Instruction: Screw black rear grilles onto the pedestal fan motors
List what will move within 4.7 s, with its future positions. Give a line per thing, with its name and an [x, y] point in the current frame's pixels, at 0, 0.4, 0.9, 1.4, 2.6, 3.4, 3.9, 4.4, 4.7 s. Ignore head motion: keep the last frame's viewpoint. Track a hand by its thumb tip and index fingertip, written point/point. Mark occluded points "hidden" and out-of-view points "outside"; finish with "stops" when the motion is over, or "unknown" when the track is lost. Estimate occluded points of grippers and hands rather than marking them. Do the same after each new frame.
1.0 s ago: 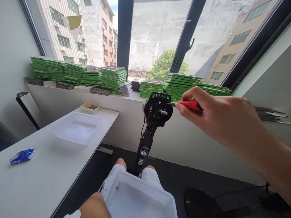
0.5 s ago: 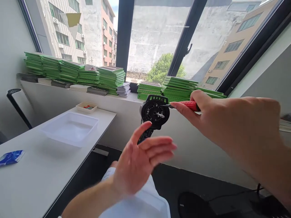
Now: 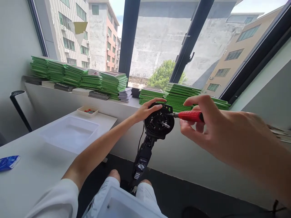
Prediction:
red-handled screwdriver: [187, 116] [189, 114] [182, 117] [192, 122] [193, 121] [192, 119] [188, 118] [192, 118] [192, 118]
left hand: [163, 105]/[165, 100] [158, 105]/[162, 104] stops
right hand: [184, 116]/[191, 109] [182, 119]/[193, 108] [176, 118]/[179, 119] [182, 115]/[184, 121] [185, 117]/[212, 128] [185, 118]/[200, 115] [187, 119]/[200, 114] [186, 119]/[207, 119] [188, 119]/[206, 119]

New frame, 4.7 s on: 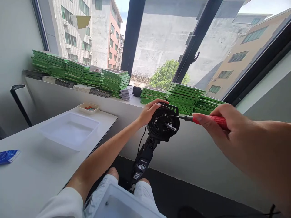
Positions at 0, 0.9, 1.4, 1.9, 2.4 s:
red-handled screwdriver: [202, 120] [204, 119] [202, 121] [202, 123] [202, 126]
right hand: [199, 121]/[217, 122] [197, 121]/[221, 120] [197, 125]/[217, 125] [188, 120]/[225, 130] [197, 129]/[204, 121]

